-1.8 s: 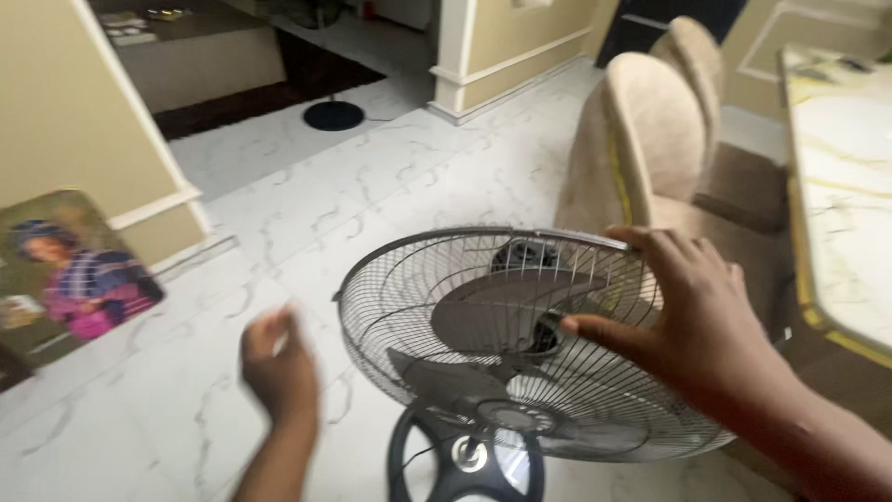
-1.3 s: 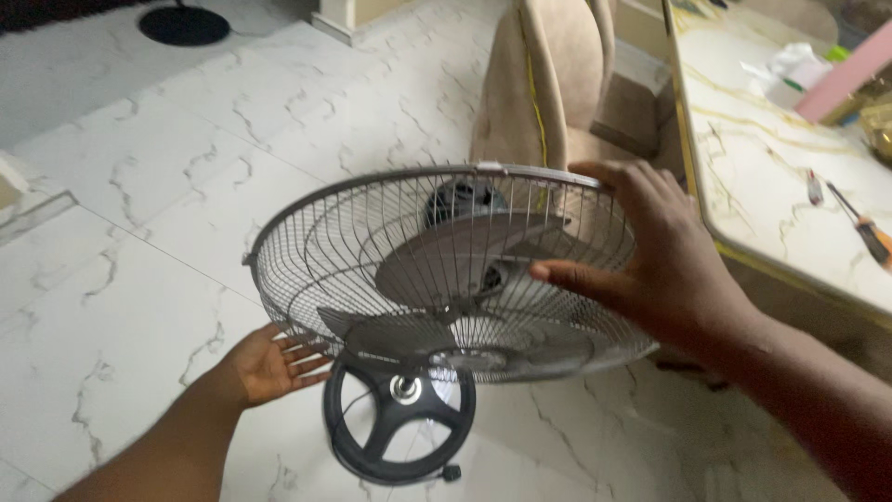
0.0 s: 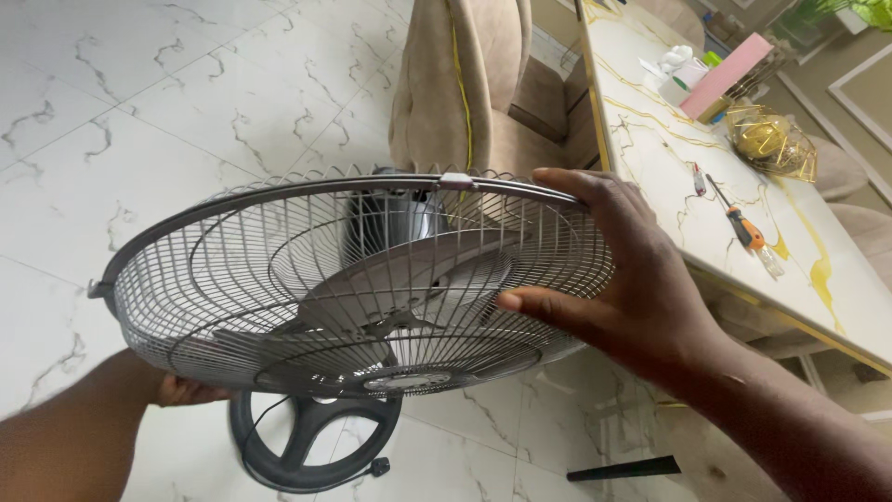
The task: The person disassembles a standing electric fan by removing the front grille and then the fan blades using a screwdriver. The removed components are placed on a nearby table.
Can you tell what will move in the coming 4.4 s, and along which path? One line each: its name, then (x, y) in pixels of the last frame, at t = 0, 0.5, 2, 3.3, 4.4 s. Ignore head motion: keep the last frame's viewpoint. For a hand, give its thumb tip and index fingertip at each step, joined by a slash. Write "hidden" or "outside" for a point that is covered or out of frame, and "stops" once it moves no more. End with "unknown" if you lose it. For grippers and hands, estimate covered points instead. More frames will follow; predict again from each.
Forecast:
round wire front fan grille: (362, 296) (357, 296) (373, 285) (408, 334) (478, 477)
left hand: (217, 336)/(232, 343) (220, 336)/(231, 345) (162, 370)/(221, 363) (166, 393)/(225, 384) (274, 442)/(297, 463)
right hand: (506, 308)/(543, 178) (503, 315)/(541, 183) (537, 288)/(600, 176) (575, 373)/(624, 314) outside/(652, 482)

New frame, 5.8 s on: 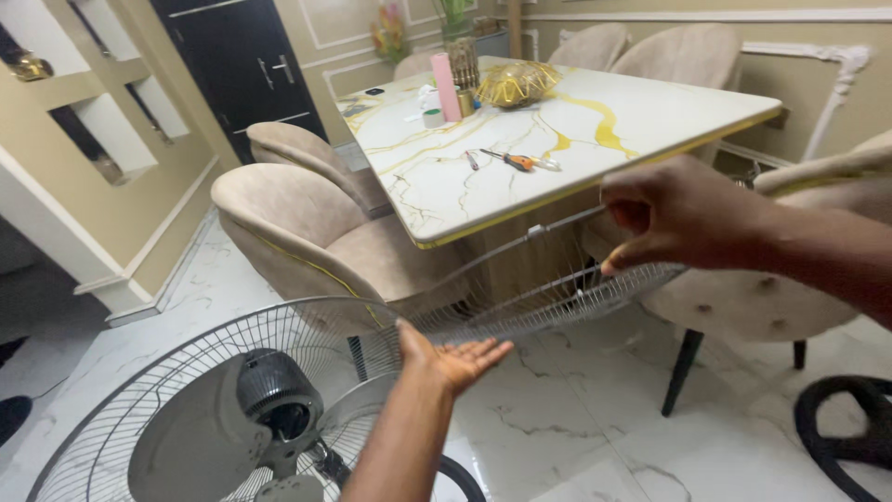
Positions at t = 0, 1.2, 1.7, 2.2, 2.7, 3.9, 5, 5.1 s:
round wire front fan grille: (557, 286) (550, 193) (482, 160) (415, 161) (397, 145) (394, 159) (445, 151) (447, 151)
orange and black screwdriver: (511, 159) (511, 159) (511, 159) (511, 159) (499, 157) (529, 191) (586, 187) (587, 187)
clear and yellow tester screwdriver: (546, 163) (546, 163) (530, 155) (520, 150) (512, 147) (503, 153) hidden hidden
left hand: (395, 326)/(452, 351) (420, 210)/(451, 206) (390, 194)/(407, 188) (346, 181)/(357, 185) (334, 176)/(341, 185) (343, 188)/(349, 201) (407, 181)/(405, 191) (412, 183)/(410, 194)
right hand: (602, 275)/(639, 230) (646, 215)/(673, 180) (617, 172)/(621, 117) (544, 178)/(534, 151) (467, 178)/(458, 156) (457, 185)/(453, 171) (546, 160)/(541, 153) (551, 157)/(548, 151)

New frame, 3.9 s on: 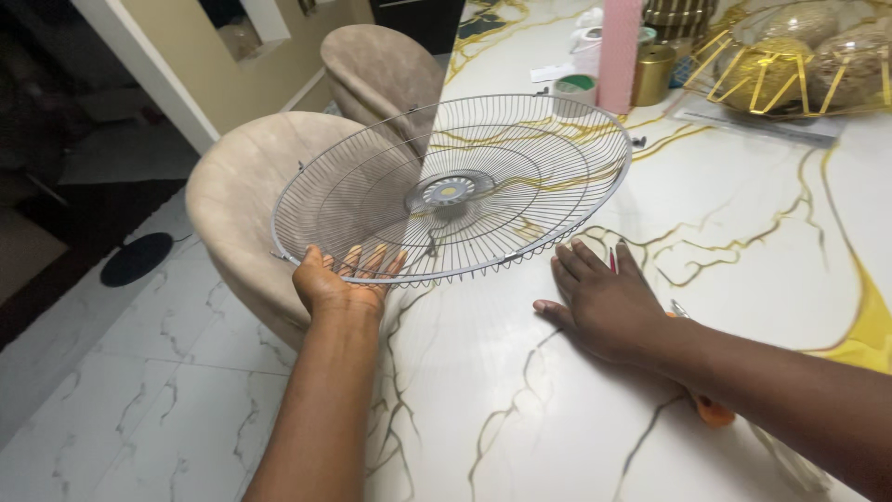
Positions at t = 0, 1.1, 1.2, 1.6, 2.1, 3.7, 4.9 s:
round wire front fan grille: (450, 190) (549, 207) (553, 208) (565, 212) stops
orange and black screwdriver: (701, 395) (874, 421) (877, 418) outside outside outside outside
small red-tipped tester screwdriver: (613, 261) hidden hidden outside outside outside outside
clear and yellow tester screwdriver: (679, 310) hidden hidden hidden outside outside outside
left hand: (311, 252)/(340, 254) (430, 280)/(437, 274) (438, 286)/(446, 281) (504, 312)/(495, 328) outside/(848, 312) outside (499, 470)/(546, 472)
right hand: (540, 307)/(555, 256) (797, 316)/(792, 282) (816, 315)/(816, 285) outside outside unknown

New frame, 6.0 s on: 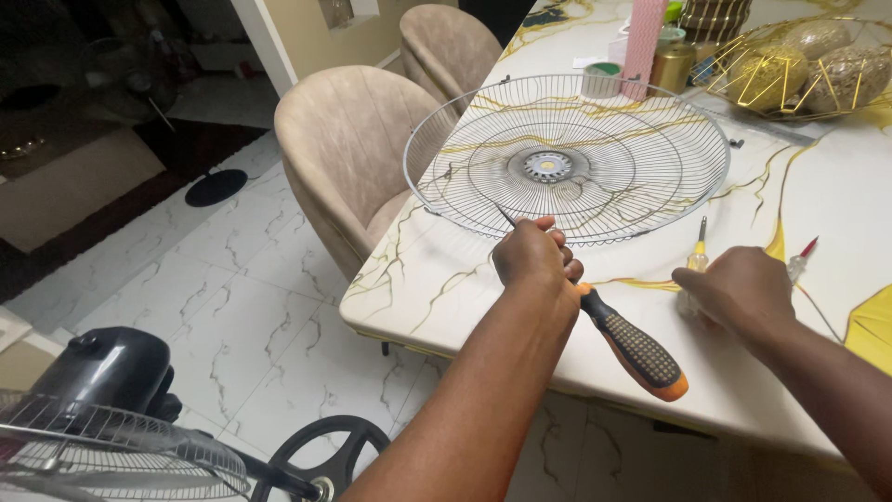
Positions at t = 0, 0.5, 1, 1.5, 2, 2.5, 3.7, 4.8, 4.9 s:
orange and black screwdriver: (606, 318) (560, 344) (536, 362) (488, 358) (458, 391) outside (197, 465) (182, 450) (168, 438)
small red-tipped tester screwdriver: (800, 261) (797, 247) (680, 266) (562, 285) (555, 277) (535, 295) hidden hidden hidden
clear and yellow tester screwdriver: (695, 265) (677, 282) (677, 282) (677, 282) (677, 282) hidden hidden hidden hidden
grey three-blade fan propeller: (42, 467) (42, 467) (42, 467) (42, 467) (42, 467) (42, 467) (42, 467) (45, 462) (58, 456)
left hand: (532, 228)/(546, 223) (483, 256)/(500, 253) (454, 278)/(472, 276) (414, 312)/(419, 294) (373, 337)/(379, 324) (250, 457)/(272, 444) outside outside outside
right hand: (678, 277)/(706, 312) (747, 269)/(769, 288) unknown

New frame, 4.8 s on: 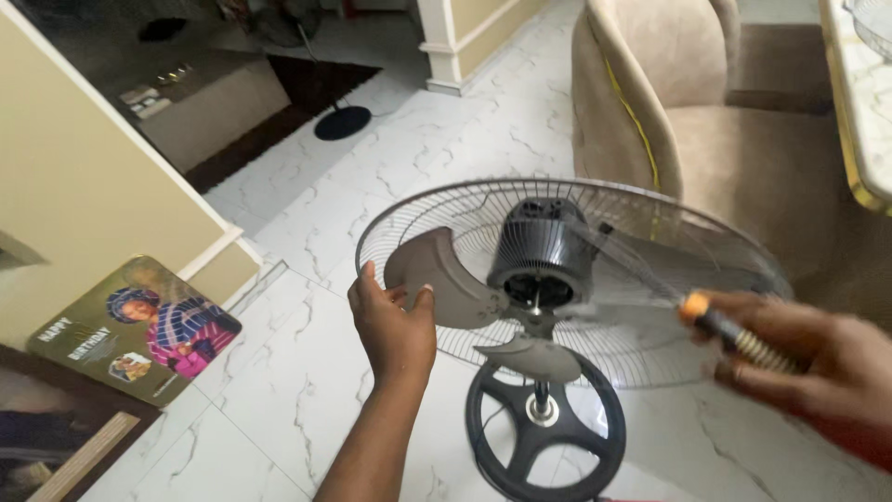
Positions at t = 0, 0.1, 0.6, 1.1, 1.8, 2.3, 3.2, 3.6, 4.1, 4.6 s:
orange and black screwdriver: (708, 315) (728, 298) (812, 437) (705, 335) (658, 321) (650, 332) (646, 303) (638, 286) (631, 275) (641, 275)
grey three-blade fan propeller: (527, 318) (521, 316) (519, 306) (525, 310) (520, 310) (518, 308) (530, 304) (522, 294) stops
left hand: (425, 291)/(373, 263) (422, 304)/(371, 286) (534, 312)/(489, 276) (500, 289)/(469, 268) (482, 280)/(426, 283) (523, 270)/(503, 287) (527, 270)/(510, 285) (505, 280)/(503, 278) (523, 278)/(510, 293) (509, 294)/(506, 296)
right hand: (719, 375)/(715, 348) (737, 368)/(731, 337) (792, 487)/(806, 460) (726, 369)/(727, 350) (680, 322)/(675, 330) (666, 327)/(663, 343) (664, 296)/(669, 317) (645, 283)/(660, 303) (644, 276)/(644, 265) (662, 267)/(665, 256)

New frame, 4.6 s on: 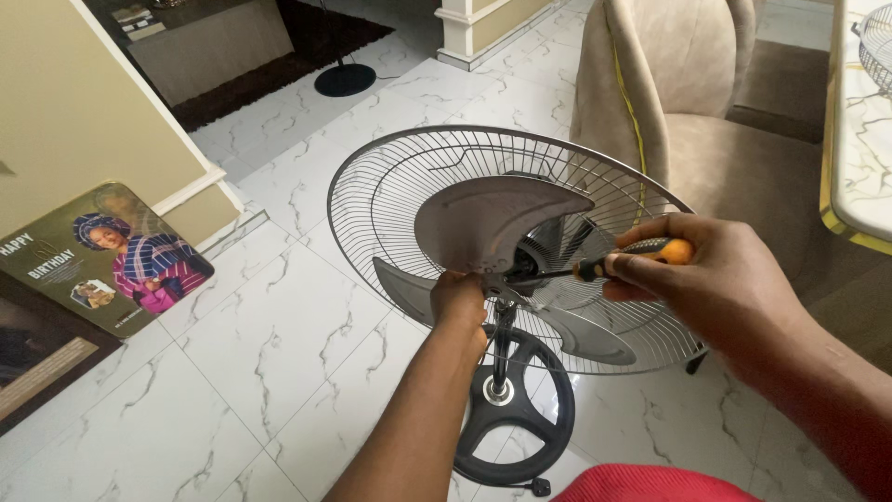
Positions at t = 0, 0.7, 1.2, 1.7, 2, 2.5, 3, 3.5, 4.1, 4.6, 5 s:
orange and black screwdriver: (596, 268) (597, 268) (593, 267) (588, 274) (589, 275) (575, 287) (580, 265) (576, 251) (560, 247) (552, 236) (544, 248)
left hand: (480, 279)/(477, 280) (477, 278)/(475, 281) (478, 276)/(477, 277) (482, 271)/(477, 263) (481, 269)/(472, 258) (477, 269)/(475, 266) (469, 279)/(478, 293) (473, 276)/(486, 294) (477, 272)/(483, 289) stops
right hand: (616, 262)/(622, 254) (620, 264)/(629, 256) (614, 254)/(622, 257) (592, 274)/(607, 282) (620, 290)/(598, 274) (584, 248)/(609, 264) (571, 283)/(602, 250) (596, 251)/(596, 250) (580, 246)/(559, 239) (565, 235)/(557, 235) (548, 235)/(579, 235)

